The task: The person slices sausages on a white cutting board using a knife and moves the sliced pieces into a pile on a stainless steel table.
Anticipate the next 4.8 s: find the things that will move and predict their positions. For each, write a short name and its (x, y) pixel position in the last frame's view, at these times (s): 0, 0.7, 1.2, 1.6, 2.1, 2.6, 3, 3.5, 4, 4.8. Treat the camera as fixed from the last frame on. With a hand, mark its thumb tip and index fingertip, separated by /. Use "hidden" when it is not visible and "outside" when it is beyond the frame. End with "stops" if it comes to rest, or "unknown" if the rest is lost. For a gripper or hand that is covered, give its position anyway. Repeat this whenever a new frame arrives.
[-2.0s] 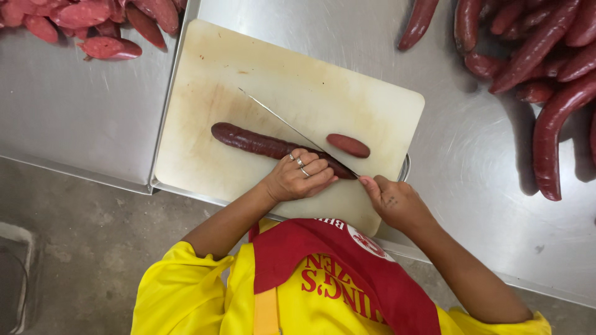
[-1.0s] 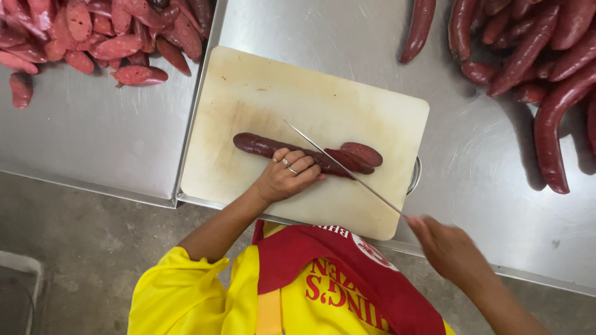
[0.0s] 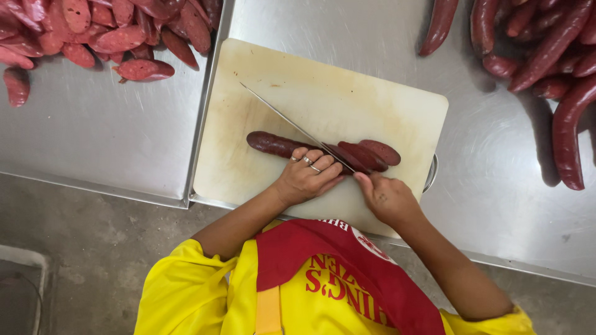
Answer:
long kitchen knife with wooden handle: (312, 139) (313, 141) (376, 204) (307, 144) (306, 149) (357, 204) (281, 134) (336, 195) (274, 137) (399, 203)
dark red sausage: (303, 152) (306, 153) (310, 157) (317, 160) (320, 156) (326, 156) (328, 161) (328, 157) (338, 160) (368, 148)
left hand: (340, 175)/(338, 168) (328, 170)/(324, 163) (321, 172)/(315, 165) (313, 174)/(310, 169) (308, 171)/(306, 165) (294, 168)/(294, 161) (287, 168)/(286, 159) (282, 165)/(278, 156) (284, 168)/(281, 160) (365, 130)/(346, 98)
right hand: (370, 184)/(377, 184) (364, 189)/(365, 182) (429, 250)/(445, 263) (358, 190)/(362, 191) (352, 193)/(362, 201) (399, 246)/(407, 249) (328, 179)/(332, 183) (380, 240)/(389, 251) (319, 172)/(330, 194) (430, 233)/(415, 266)

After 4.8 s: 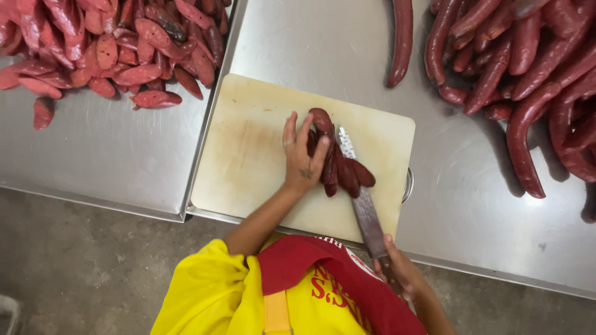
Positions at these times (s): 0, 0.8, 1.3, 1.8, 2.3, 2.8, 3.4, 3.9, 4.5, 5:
long kitchen knife with wooden handle: (365, 209) (187, 1) (386, 168) (437, 197) (372, 176) (372, 201) (301, 150) (361, 196) (283, 139) (343, 193)
dark red sausage: (402, 35) (402, 35) (402, 35) (372, 44) (301, 170) (279, 152) (272, 149) (274, 152) (264, 147) (267, 149)
right hand: (393, 235)/(383, 267) (225, 26)/(223, 79) (388, 216)/(362, 231) (428, 247)/(393, 253) (398, 225)/(383, 243) (417, 240)/(431, 249) (341, 181)/(355, 191) (408, 234)/(419, 250) (328, 177)/(339, 188) (385, 231)/(391, 234)

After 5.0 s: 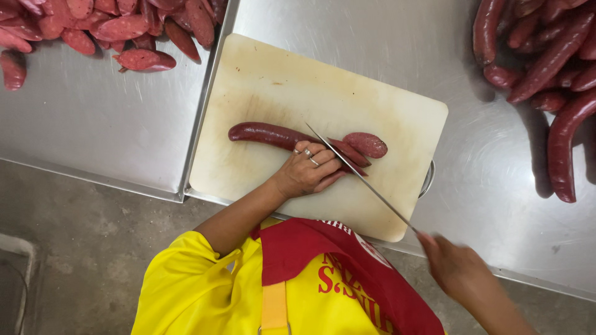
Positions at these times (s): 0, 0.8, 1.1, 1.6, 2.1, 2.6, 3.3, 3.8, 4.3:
long kitchen knife with wooden handle: (374, 191) (346, 166) (297, 118) (347, 174) (355, 180) (294, 134) (356, 195) (257, 119) (342, 185)
dark red sausage: (296, 140) (293, 141) (291, 139) (297, 144) (301, 150) (300, 147) (303, 147) (304, 151) (309, 154)
left hand: (341, 172)/(339, 165) (331, 169)/(324, 157) (327, 171)/(324, 158) (320, 166)/(312, 152) (310, 165)/(301, 152) (307, 165)/(300, 152) (294, 160)/(285, 146) (290, 164)/(283, 152) (288, 165)/(276, 149)
right hand: (422, 240)/(426, 242) (388, 216)/(394, 216) (343, 164)/(353, 177) (388, 221)/(394, 220) (402, 230)/(406, 238) (335, 166)/(343, 178) (408, 238)/(415, 255) (305, 159)/(322, 178) (380, 226)/(382, 252)

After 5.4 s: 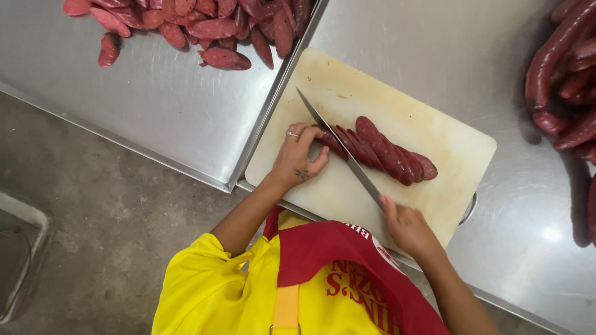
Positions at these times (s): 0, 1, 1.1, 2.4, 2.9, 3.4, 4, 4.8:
long kitchen knife with wooden handle: (350, 160) (314, 117) (321, 125) (371, 182) outside (389, 94) (428, 130) (530, 215)
dark red sausage: (371, 151) (369, 147) (370, 149) (347, 122) outside hidden hidden hidden
dark red sausage: (548, 56) (548, 56) (548, 56) (548, 56) (548, 56) (548, 56) (548, 56) (558, 28)
left hand: (324, 148)/(320, 134) (321, 146)/(321, 133) (320, 144)/(319, 132) (376, 127)/(341, 84) outside outside outside (545, 39)/(541, 36)
right hand: (384, 196)/(388, 221) (348, 155)/(356, 179) (355, 163)/(361, 194) (394, 191)/(380, 229) outside/(327, 62) (404, 139)/(377, 168) (423, 183)/(387, 195) (507, 264)/(468, 259)

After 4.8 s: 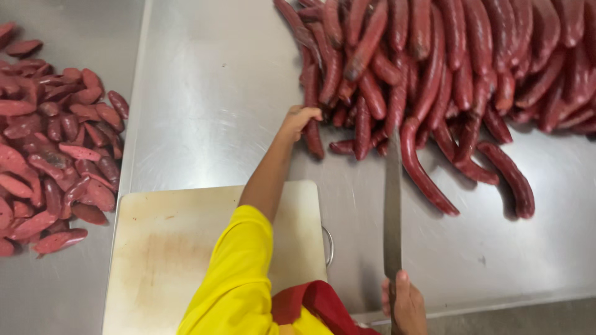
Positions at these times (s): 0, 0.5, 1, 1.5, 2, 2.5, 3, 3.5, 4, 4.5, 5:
long kitchen knife with wooden handle: (393, 223) (340, 222) (296, 251) (330, 274) (254, 244) (304, 269) (248, 243) (335, 299) (266, 254) (263, 262) (306, 293)
dark red sausage: (311, 112) (288, 233) (260, 270) (236, 255) (232, 255) (234, 253) (228, 254) (233, 254) (230, 255) (221, 256) (219, 258)
left hand: (319, 115)/(318, 113) (283, 235)/(273, 230) (280, 272)/(282, 262) (282, 271)/(281, 266) (282, 270)/(276, 266) (280, 267)/(273, 262) (278, 270)/(273, 264) (273, 272)/(266, 267) (260, 270)/(255, 268) (257, 272)/(252, 266) (246, 272)/(239, 266)
right hand: (405, 273)/(384, 286) (373, 279)/(362, 291) (343, 289)/(344, 295) (376, 297)/(394, 303) (304, 270)/(319, 278) (354, 299)/(367, 303) (298, 272)/(311, 280) (390, 334)/outside (322, 290)/(314, 279) (305, 288)/(317, 295) (351, 329)/(363, 330)

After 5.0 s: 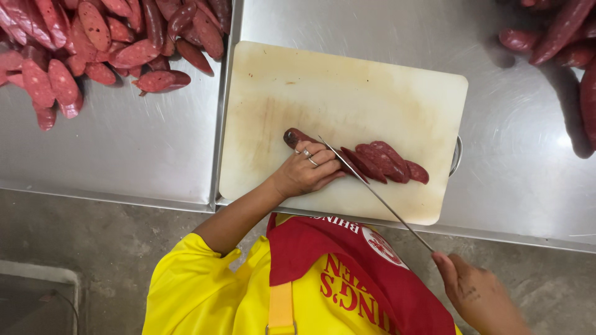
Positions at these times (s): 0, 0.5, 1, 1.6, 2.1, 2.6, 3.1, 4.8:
long kitchen knife with wooden handle: (387, 206) (331, 145) (379, 206) (352, 175) (309, 136) (337, 178) (279, 108) outside
dark red sausage: (331, 159) (343, 160) (344, 154) (350, 154) (347, 148) (350, 150) (357, 155) hidden
left hand: (342, 173)/(338, 166) (325, 168)/(328, 162) (320, 165)/(322, 156) (309, 159)/(308, 151) (306, 152)/(307, 143) (298, 150)/(297, 141) (301, 152)/(299, 143) outside
right hand: (435, 259)/(441, 259) (376, 200)/(375, 186) (431, 258)/(440, 266) (392, 220)/(396, 231) (346, 189)/(356, 190) (379, 226)/(384, 233) (318, 152)/(329, 176) outside/(160, 21)

